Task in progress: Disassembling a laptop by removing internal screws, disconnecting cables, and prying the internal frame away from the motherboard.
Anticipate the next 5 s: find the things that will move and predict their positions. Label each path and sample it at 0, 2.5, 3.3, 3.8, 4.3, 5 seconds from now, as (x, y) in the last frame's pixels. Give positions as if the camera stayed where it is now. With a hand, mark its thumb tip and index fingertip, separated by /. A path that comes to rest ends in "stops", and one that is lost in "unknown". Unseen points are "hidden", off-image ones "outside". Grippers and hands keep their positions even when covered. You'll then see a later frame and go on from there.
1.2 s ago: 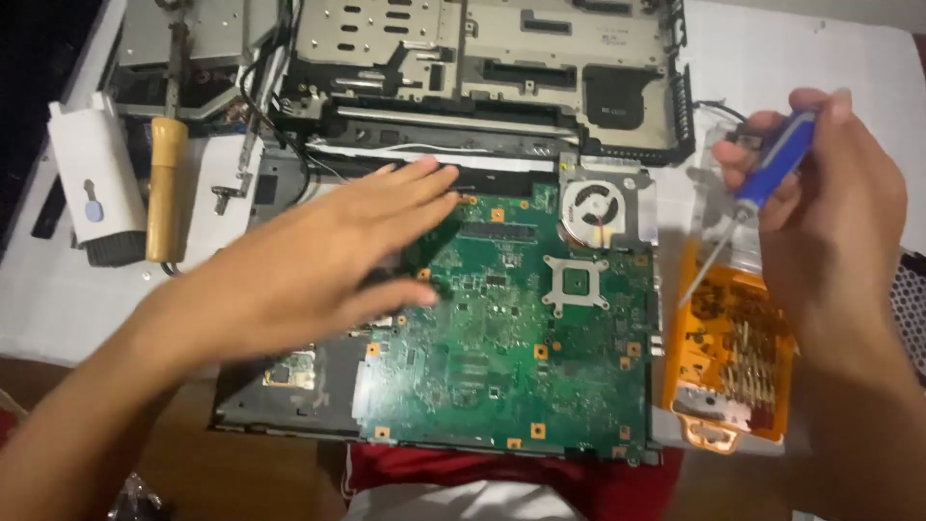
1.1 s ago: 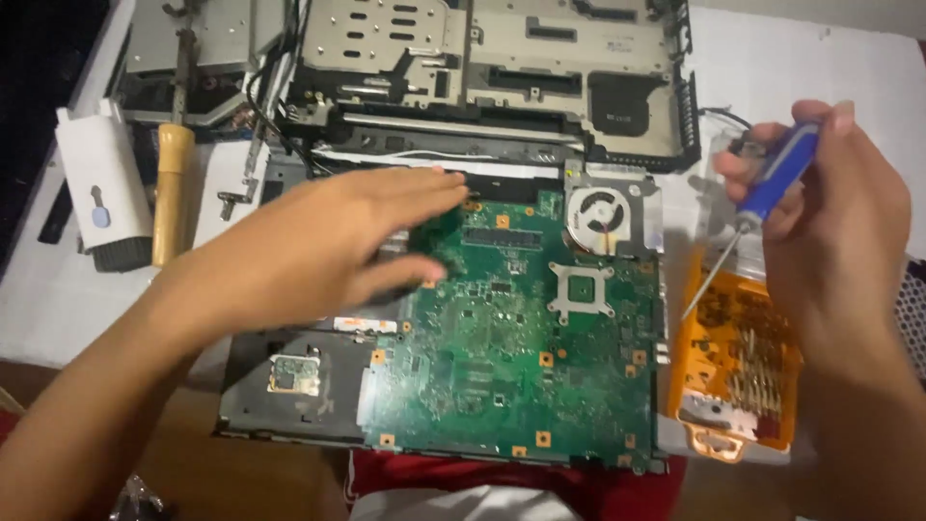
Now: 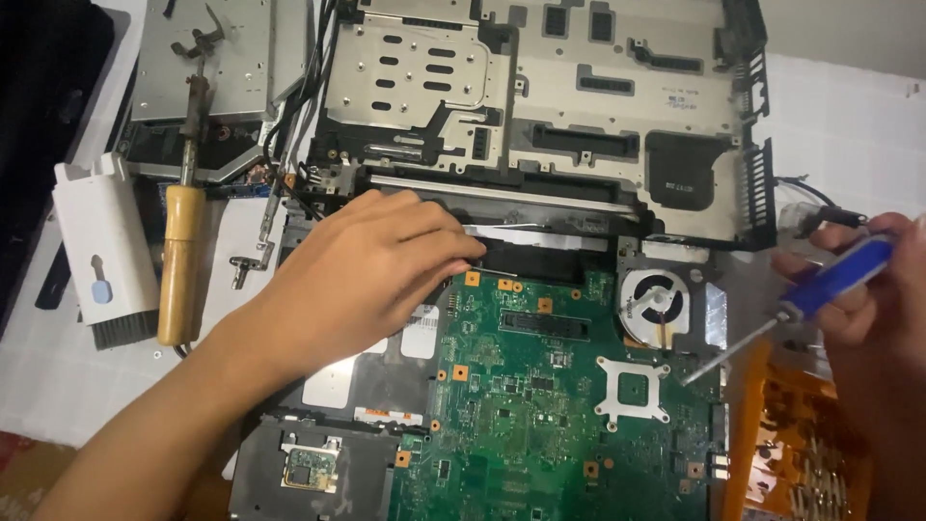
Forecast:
blue-handled screwdriver: (803, 301) hidden (838, 309) (875, 280) (921, 255) outside

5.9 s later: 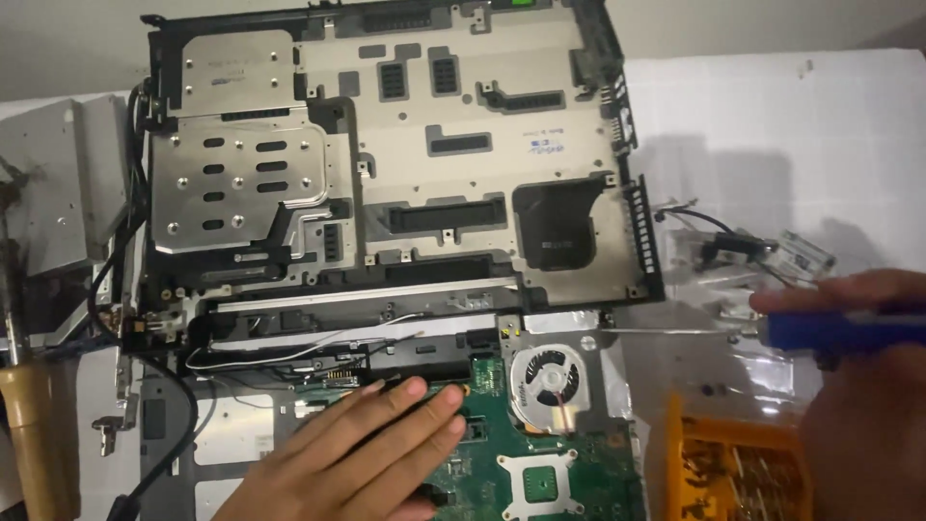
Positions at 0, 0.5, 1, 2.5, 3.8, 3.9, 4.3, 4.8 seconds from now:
blue-handled screwdriver: (784, 331) (699, 352) hidden (746, 431) (817, 306) (846, 302) outside (911, 373)
left hand: (437, 514)/(464, 419) (444, 504)/(465, 422) (443, 491)/(466, 419) (442, 495)/(466, 414) outside/(468, 424) (436, 517)/(471, 417) outside/(551, 442) (657, 407)/(700, 411)
right hand: (880, 312)/(833, 297) (743, 337)/(727, 305) unknown

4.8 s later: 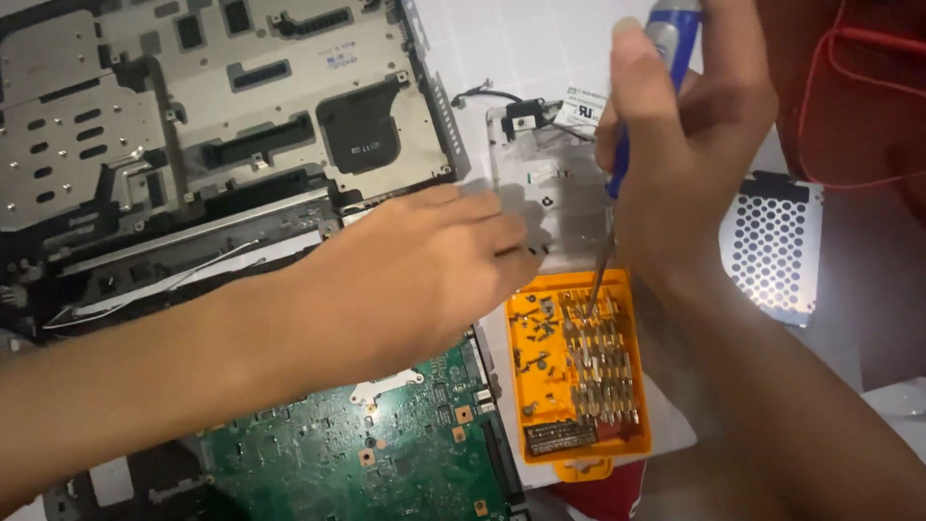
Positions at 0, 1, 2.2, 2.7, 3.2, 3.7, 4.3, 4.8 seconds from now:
blue-handled screwdriver: (621, 162) (611, 166) (618, 158) (613, 160) (608, 168) (597, 180) (601, 186) (608, 182)
left hand: (473, 274)/(514, 270) (494, 314)/(531, 301) (532, 305)/(534, 304) (528, 307)/(530, 302) (346, 254)/(340, 244) (302, 226)/(305, 228) (296, 205)/(307, 204) (299, 216)/(313, 213)
right hand: (631, 29)/outside (609, 36)/outside (629, 21)/outside (619, 26)/outside (608, 28)/outside (599, 48)/outside (598, 48)/outside (610, 43)/outside

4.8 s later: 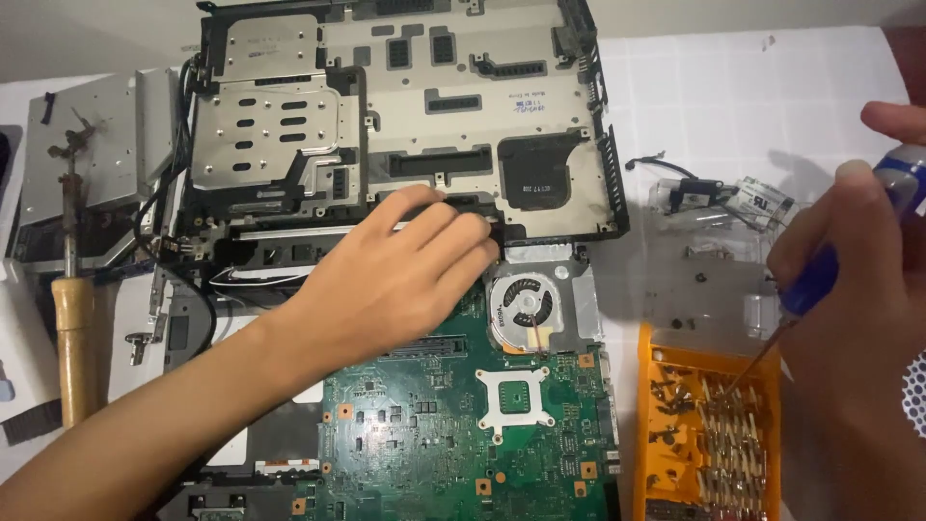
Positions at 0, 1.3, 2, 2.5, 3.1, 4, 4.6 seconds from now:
blue-handled screwdriver: (806, 289) (794, 298) (795, 299) (756, 258) (531, 172) stops
left hand: (472, 246)/(485, 246) (493, 284)/(493, 263) (492, 286)/(491, 256) (490, 289)/(485, 257) (493, 282)/(489, 248) stops
right hand: (854, 167)/(866, 112) (843, 183)/(847, 124) (846, 183)/(852, 128) (850, 140)/(889, 78) (536, 97)/outside (518, 102)/outside (515, 106)/outside

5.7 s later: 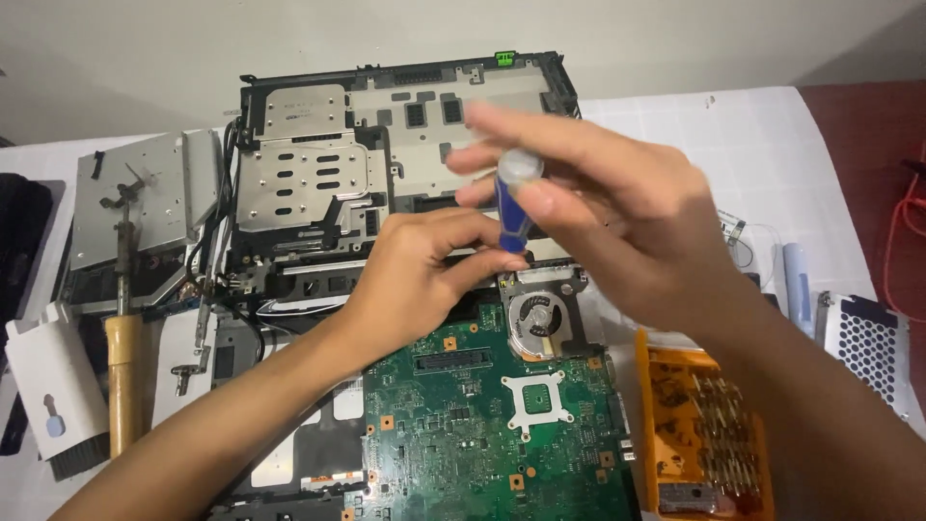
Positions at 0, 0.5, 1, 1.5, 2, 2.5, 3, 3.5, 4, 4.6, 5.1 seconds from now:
blue-handled screwdriver: (514, 224) (509, 227) (516, 215) (516, 215) (514, 225) (526, 220) (528, 208) (529, 218) (516, 220) (534, 221) (526, 211)
thin white wire: (307, 310) (307, 310) (307, 310) (307, 310) hidden hidden hidden hidden hidden hidden (419, 287)
left hand: (520, 266)/(522, 250) (513, 259)/(517, 217) (523, 253)/(517, 218) (528, 253)/(515, 224) (514, 247)/(526, 183) (523, 254)/(521, 196) (525, 255)/(529, 213) (527, 257)/(535, 184) (514, 245)/(525, 191) (529, 262)/(538, 194) (403, 325)/(418, 296)
right hand: (518, 198)/(481, 133) (514, 213)/(488, 144) (485, 223)/(492, 156) (481, 214)/(494, 161) (519, 197)/(501, 146) (525, 221)/(504, 162) (484, 214)/(488, 163) (499, 210)/(510, 153) (529, 198)/(491, 147) (494, 227)/(521, 163) (527, 168)/(510, 121)

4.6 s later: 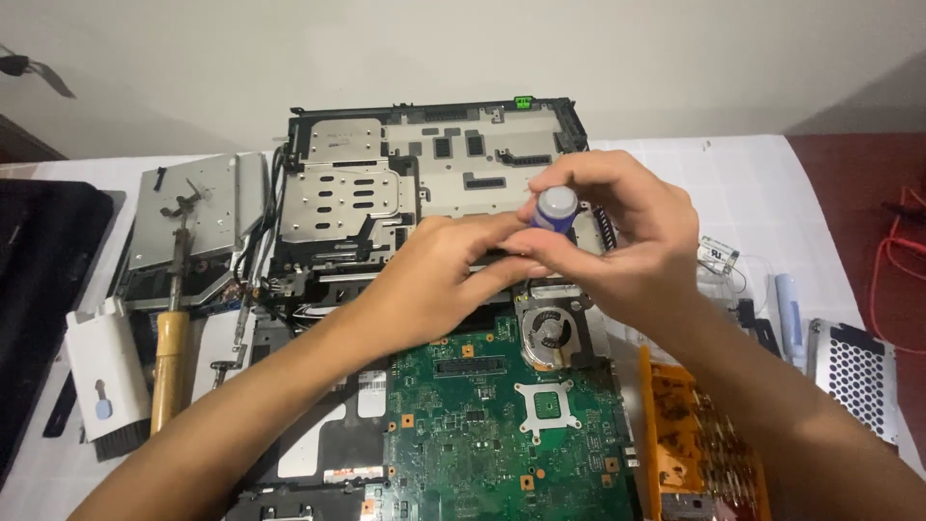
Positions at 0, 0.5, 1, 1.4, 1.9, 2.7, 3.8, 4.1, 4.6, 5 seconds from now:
blue-handled screwdriver: (547, 234) (541, 225) (544, 244) (559, 267) (561, 283) (560, 287) (566, 285) (568, 284) (565, 275) (567, 273)
thin white wire: hidden (438, 295) (404, 299) (356, 312) (356, 312) (318, 244) (352, 324) (364, 295) (354, 301) (354, 293)
thin black wire: hidden hidden hidden hidden hidden (321, 337) (366, 327) (372, 306) (353, 309) (353, 293)
left hand: (542, 271)/(550, 215) (426, 326)/(440, 302) (395, 294)/(411, 282) (266, 222)/(293, 216) (328, 336)/(344, 296) (302, 279)/(311, 265) (340, 342)/(348, 321) (349, 312)/(355, 299) (312, 354)/(339, 312) (265, 355)/(339, 304)
right hand: (514, 237)/(539, 185) (543, 189)/(530, 151) (550, 171)/(526, 142) (521, 192)/(495, 188) (505, 230)/(488, 230) (503, 232)/(487, 235) (509, 234)/(492, 234) (509, 230)/(493, 232) (499, 220)/(493, 228) (502, 219)/(492, 227)

